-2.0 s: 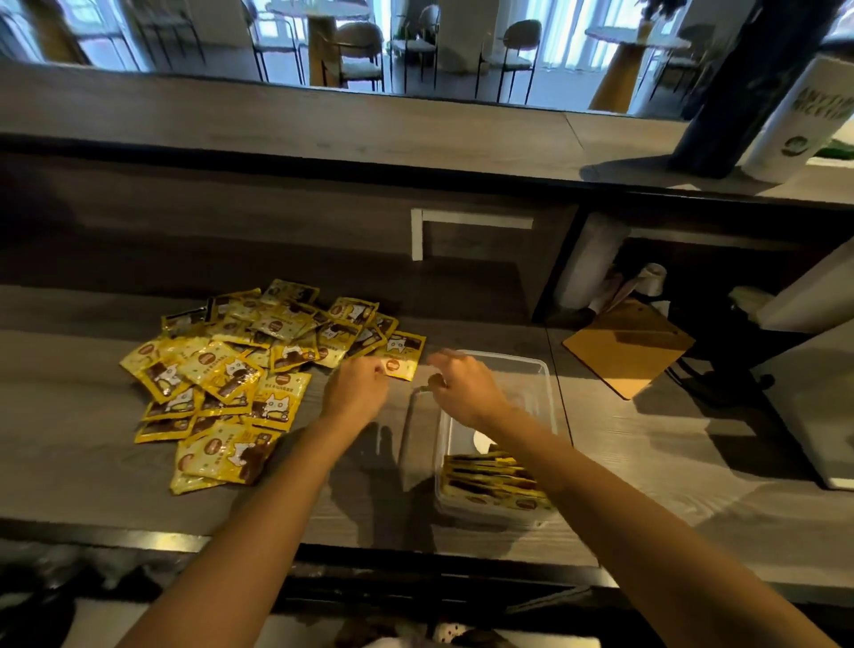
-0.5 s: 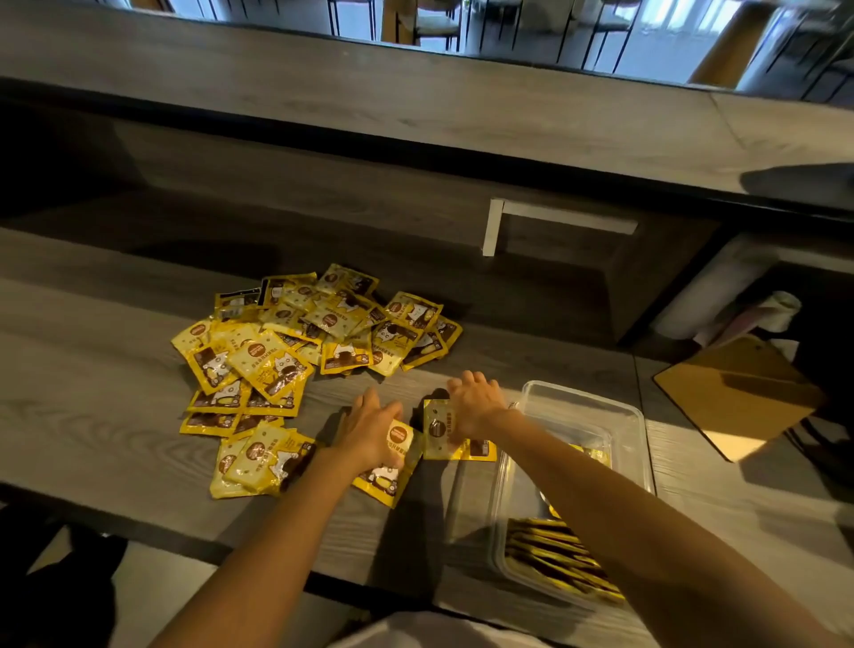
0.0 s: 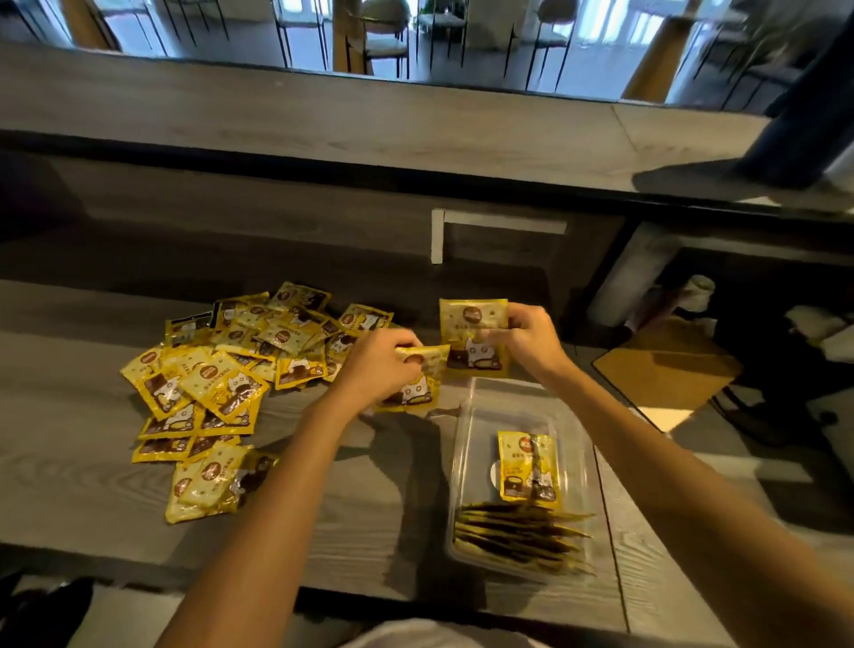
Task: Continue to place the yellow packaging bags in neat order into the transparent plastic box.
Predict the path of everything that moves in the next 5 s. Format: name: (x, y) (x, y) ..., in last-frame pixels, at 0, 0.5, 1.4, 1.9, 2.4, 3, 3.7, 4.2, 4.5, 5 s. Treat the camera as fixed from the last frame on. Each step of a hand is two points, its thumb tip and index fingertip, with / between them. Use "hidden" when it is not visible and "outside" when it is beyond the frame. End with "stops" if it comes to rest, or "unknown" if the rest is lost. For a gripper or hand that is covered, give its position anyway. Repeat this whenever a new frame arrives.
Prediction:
yellow packaging bag: (415, 378) (514, 398) (510, 376) (522, 364) (512, 421) (526, 464) hidden hidden hidden hidden
yellow packaging bag: (474, 335) (536, 405) (538, 406) (554, 413) (560, 421) (568, 399) (529, 477) hidden hidden hidden
left hand: (419, 361)/(430, 357) (508, 383)/(515, 381) (501, 355)/(503, 356) (500, 344)/(505, 348) (515, 400)/(520, 401) (504, 459)/(516, 460) (529, 514)/(512, 506) (500, 558)/(519, 492) (509, 522)/(523, 463) (518, 530)/(517, 465)
right hand: (480, 334)/(473, 319) (553, 404)/(546, 392) (555, 394)/(549, 400) (574, 402)/(566, 412) (578, 412)/(575, 420) (596, 378)/(593, 394) (541, 462)/(542, 473) (557, 494)/(548, 506) (556, 460)/(555, 488) (543, 465)/(528, 461)

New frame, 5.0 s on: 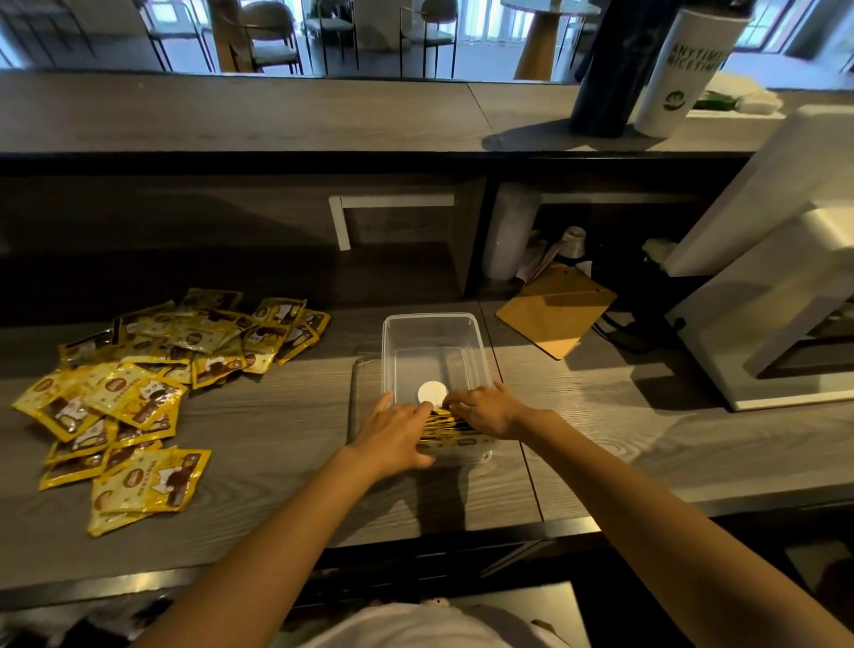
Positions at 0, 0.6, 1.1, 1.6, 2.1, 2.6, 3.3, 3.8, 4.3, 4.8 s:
yellow packaging bag: (156, 480) (156, 480) (156, 480) (174, 455) (267, 433) (288, 372) (464, 367) (470, 391) hidden hidden
yellow packaging bag: (115, 514) (115, 514) (115, 514) (137, 474) (223, 452) (236, 379) (434, 382) (417, 412) hidden hidden
left hand: (438, 458)/(432, 406) (434, 401)/(435, 373) (238, 417)/(235, 407) (135, 484)/(128, 464) (235, 450)/(194, 424) (246, 390)/(239, 383) (426, 387)/(442, 376) (435, 410)/(433, 406) (448, 399)/(434, 400) (318, 360)/(330, 354)
right hand: (452, 400)/(444, 402) (445, 377)/(443, 391) (291, 414)/(283, 401) (196, 494)/(175, 467) (259, 446)/(301, 403) (296, 364)/(299, 355) (469, 356)/(463, 368) (452, 382)/(450, 391) (459, 378)/(460, 398) (369, 364)/(359, 357)

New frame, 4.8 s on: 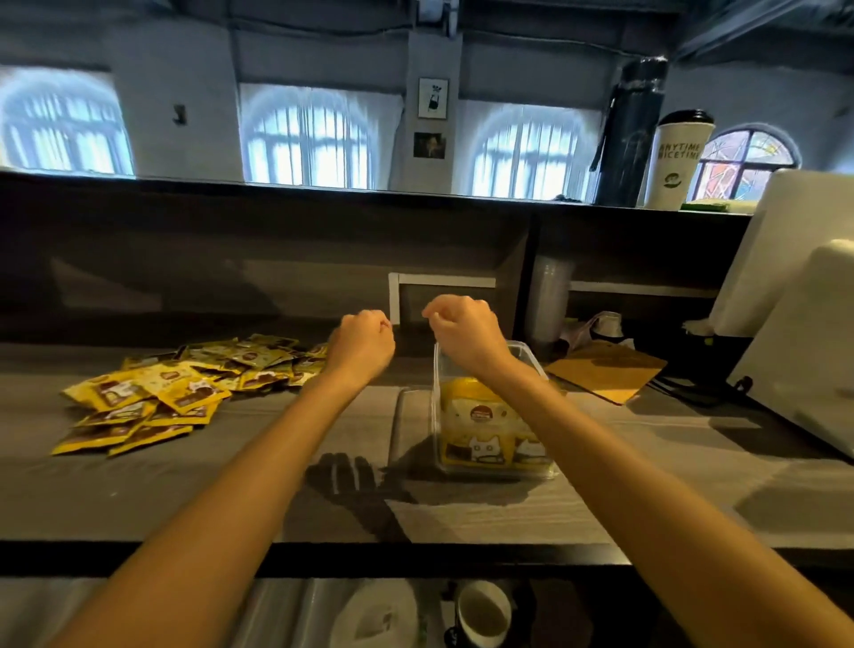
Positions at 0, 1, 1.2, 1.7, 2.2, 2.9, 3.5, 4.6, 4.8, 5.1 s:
yellow packaging bag: (268, 380) (278, 382) (293, 400) (307, 438) (309, 380) (470, 337) (486, 369) hidden hidden hidden
yellow packaging bag: (316, 373) (329, 379) (357, 395) (353, 406) (355, 358) (506, 329) (517, 375) hidden hidden hidden
left hand: (381, 317)/(390, 326) (276, 408)/(281, 379) (288, 415)/(302, 404) (318, 428)/(299, 396) (291, 358)/(296, 364) (445, 328)/(461, 320) (475, 375)/(471, 385) (470, 334)/(471, 360) (413, 298)/(420, 317) (316, 345)/(322, 358)
right hand: (432, 307)/(421, 315) (311, 405)/(319, 392) (335, 421)/(344, 413) (345, 417)/(361, 392) (356, 337)/(366, 325) (523, 311)/(520, 311) (512, 361)/(502, 373) (504, 328)/(498, 356) (465, 294)/(459, 308) (351, 339)/(352, 343)

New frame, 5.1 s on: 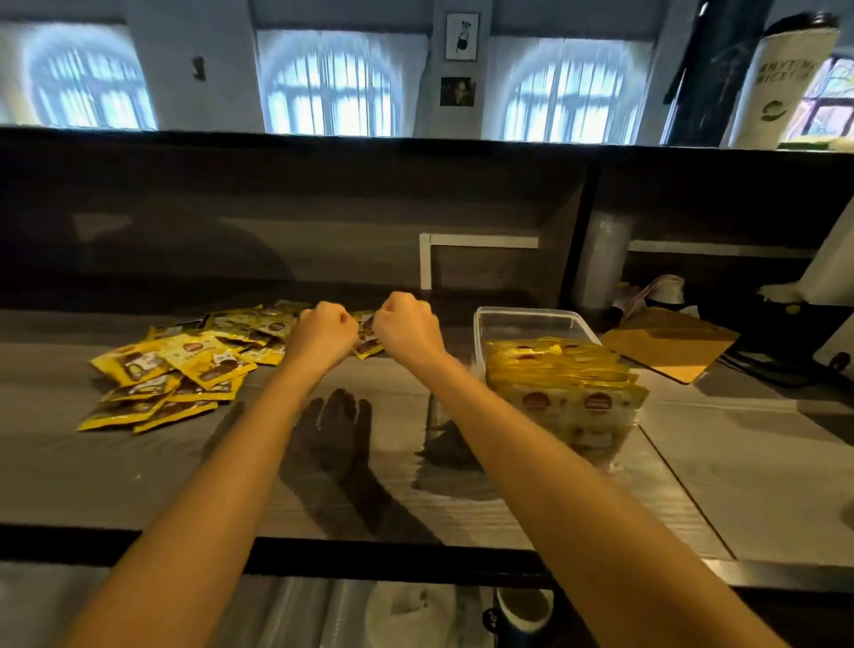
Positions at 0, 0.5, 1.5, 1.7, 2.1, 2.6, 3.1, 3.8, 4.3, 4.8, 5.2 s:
yellow packaging bag: (267, 354) (283, 353) (346, 406) (336, 398) (380, 289) (521, 299) (522, 336) (529, 346) hidden hidden hidden
yellow packaging bag: (372, 341) (373, 342) (389, 383) (387, 372) (434, 283) (564, 282) (553, 303) (570, 350) hidden hidden hidden
left hand: (344, 317)/(351, 331) (317, 367)/(307, 359) (349, 422)/(333, 355) (332, 400)/(330, 385) (343, 287)/(345, 270) (494, 286)/(500, 282) (513, 333)/(520, 324) (519, 344)/(515, 359) (527, 331)/(523, 358) (439, 287)/(450, 287) (267, 359)/(268, 347)
right hand: (383, 311)/(383, 314) (359, 367)/(365, 352) (387, 395)/(411, 355) (392, 368)/(401, 362) (441, 276)/(446, 260) (583, 268)/(583, 244) (570, 301)/(572, 276) (547, 333)/(555, 353) (544, 333)/(549, 362) (498, 274)/(486, 282) (333, 373)/(330, 369)

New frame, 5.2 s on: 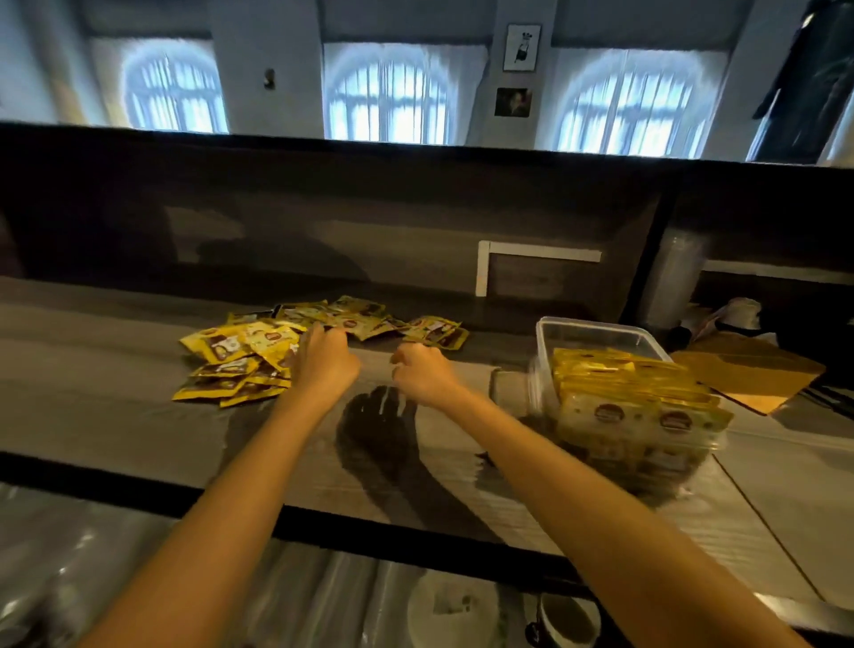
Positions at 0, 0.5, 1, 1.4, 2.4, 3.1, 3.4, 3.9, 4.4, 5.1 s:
yellow packaging bag: hidden (254, 370) (338, 380) (367, 387) (395, 334) (593, 303) (584, 331) (584, 347) hidden hidden
yellow packaging bag: (275, 343) (295, 351) (413, 363) (429, 369) (446, 331) (637, 299) (623, 329) (629, 351) hidden hidden
yellow packaging bag: hidden hidden (389, 385) (420, 394) stops
left hand: (339, 350)/(339, 339) (281, 391)/(287, 365) (366, 396)/(372, 377) (371, 387)/(360, 388) (393, 316)/(379, 297) (581, 287)/(587, 278) (578, 329)/(592, 322) (564, 346)/(569, 364) (603, 315)/(594, 348) (386, 345)/(387, 352)
right hand: (399, 369)/(395, 364) (320, 390)/(305, 352) (424, 379)/(430, 383) (433, 381)/(441, 361) (459, 315)/(463, 310) (660, 298)/(658, 293) (633, 323)/(640, 323) (640, 348)/(638, 370) (638, 330)/(637, 354) (450, 348)/(445, 348)

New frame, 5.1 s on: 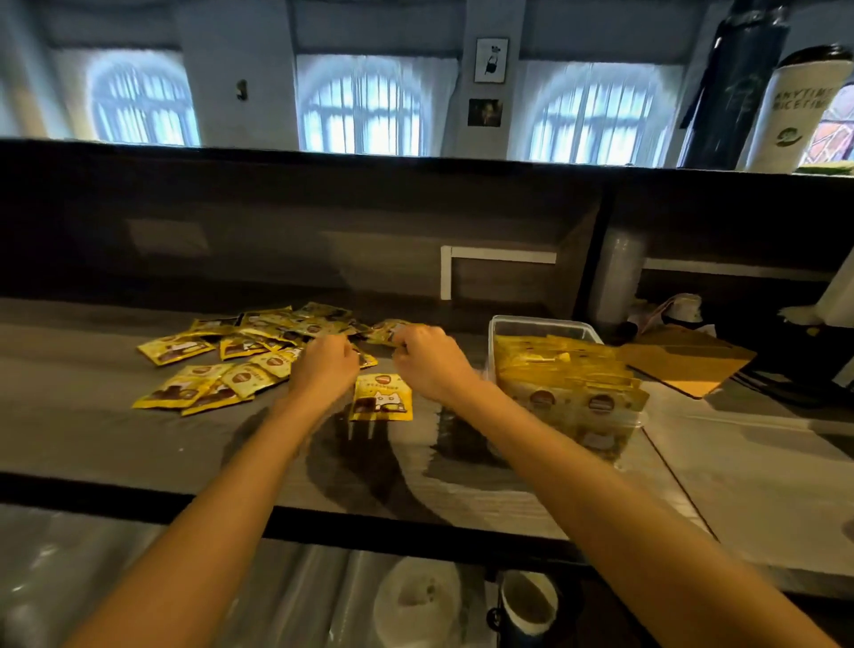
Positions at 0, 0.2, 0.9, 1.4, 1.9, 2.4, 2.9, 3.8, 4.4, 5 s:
yellow packaging bag: (382, 398) (370, 398) (425, 411) (422, 379) (507, 261) (575, 316) (570, 340) hidden hidden hidden
yellow packaging bag: (340, 361) (342, 361) (370, 388) (367, 353) (441, 278) (529, 318) (527, 343) hidden hidden hidden
yellow packaging bag: (286, 361) (286, 361) (286, 361) (286, 361) (286, 361) (286, 361) (286, 361) (286, 361) (286, 361) (351, 363)
yellow packaging bag: (247, 378) (247, 378) (247, 378) (247, 378) (247, 378) (247, 378) (247, 378) (247, 378) (279, 381) (311, 384)
left hand: (342, 347)/(345, 354) (325, 382)/(325, 355) (370, 397)/(328, 363) (362, 355)/(356, 352) (417, 270)/(432, 265) (526, 314)/(537, 306) (521, 340)/(521, 358) (479, 281)/(491, 290) (264, 380)/(253, 363) (310, 398)/(309, 391)
right hand: (400, 346)/(398, 347) (372, 400)/(374, 405) (397, 412)/(433, 361) (419, 354)/(427, 341) (521, 237)/(513, 237) (577, 290)/(573, 299) (586, 332)/(570, 336) (538, 280)/(526, 282) (329, 387)/(325, 373) (351, 381)/(357, 392)

